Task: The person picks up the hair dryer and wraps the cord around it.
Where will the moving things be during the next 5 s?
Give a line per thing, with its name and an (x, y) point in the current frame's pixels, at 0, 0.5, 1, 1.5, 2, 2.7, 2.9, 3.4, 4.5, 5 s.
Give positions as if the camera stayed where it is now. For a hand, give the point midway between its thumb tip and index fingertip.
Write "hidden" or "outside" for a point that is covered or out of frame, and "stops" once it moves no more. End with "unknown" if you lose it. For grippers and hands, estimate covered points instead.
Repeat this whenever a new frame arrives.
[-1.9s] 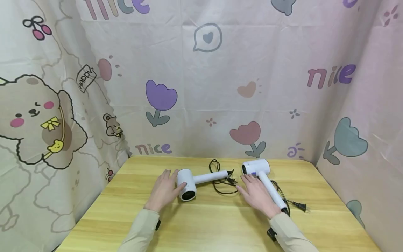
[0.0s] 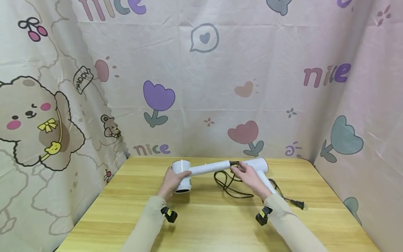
right hand: (230, 168) (230, 167) (229, 169) (225, 172) (223, 171) (222, 174) (221, 180) (223, 180) (225, 166) (226, 168)

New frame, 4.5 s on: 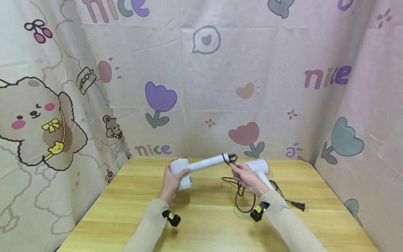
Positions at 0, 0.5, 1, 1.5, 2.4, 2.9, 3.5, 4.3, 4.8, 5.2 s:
white hair dryer with black cord: (191, 168) (193, 171) (194, 173) (195, 167) (192, 166) (187, 161) (192, 163) (196, 171) (197, 169) (194, 166)
left hand: (177, 168) (181, 171) (181, 170) (178, 163) (178, 163) (173, 161) (180, 163) (185, 166) (185, 166) (179, 163)
right hand: (225, 167) (227, 169) (229, 166) (224, 166) (225, 161) (226, 169) (232, 173) (234, 158) (230, 157) (227, 162)

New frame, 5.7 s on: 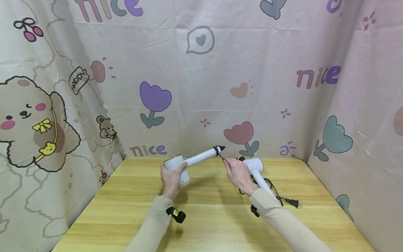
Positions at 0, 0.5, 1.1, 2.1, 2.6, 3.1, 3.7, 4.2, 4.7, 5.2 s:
white hair dryer with black cord: (188, 163) (185, 161) (190, 163) (191, 169) (189, 162) (183, 158) (181, 157) (182, 157) (185, 159) (194, 162)
left hand: (173, 163) (171, 162) (177, 163) (179, 165) (174, 158) (168, 157) (165, 158) (168, 158) (174, 160) (183, 163)
right hand: (221, 164) (222, 165) (228, 168) (227, 155) (222, 156) (220, 159) (218, 167) (225, 169) (225, 169) (237, 155)

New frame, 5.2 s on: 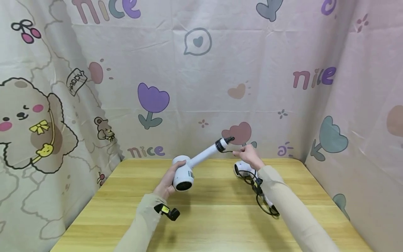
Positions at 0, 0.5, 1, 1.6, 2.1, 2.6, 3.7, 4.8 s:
white hair dryer with black cord: (192, 163) (192, 169) (191, 168) (187, 159) (186, 157) (182, 157) (192, 169) (191, 165)
left hand: (181, 164) (181, 166) (178, 163) (170, 156) (170, 157) (170, 159) (181, 168) (177, 161)
right hand: (235, 155) (230, 143) (224, 147) (222, 151) (218, 159) (218, 164) (231, 150) (224, 153)

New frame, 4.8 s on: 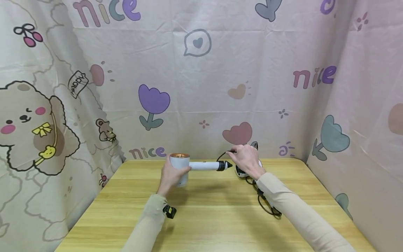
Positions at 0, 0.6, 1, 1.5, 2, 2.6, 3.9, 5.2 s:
white hair dryer with black cord: (192, 166) (190, 160) (186, 157) (186, 158) (187, 157) (194, 164) (195, 168) (184, 158)
left hand: (178, 161) (176, 159) (169, 157) (172, 160) (175, 158) (183, 166) (180, 164) (171, 160)
right hand: (225, 153) (221, 157) (219, 157) (219, 160) (227, 159) (234, 149) (224, 148) (225, 168)

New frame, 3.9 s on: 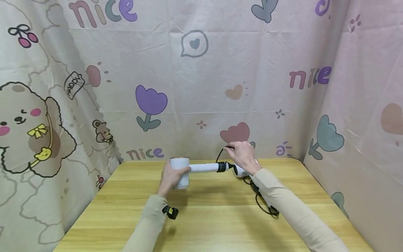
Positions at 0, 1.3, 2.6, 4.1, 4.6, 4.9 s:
white hair dryer with black cord: (192, 169) (181, 158) (196, 170) (192, 165) (189, 159) (188, 160)
left hand: (178, 165) (168, 161) (187, 169) (178, 163) (172, 160) (172, 160)
right hand: (221, 148) (223, 168) (234, 153) (222, 155) (219, 160) (218, 165)

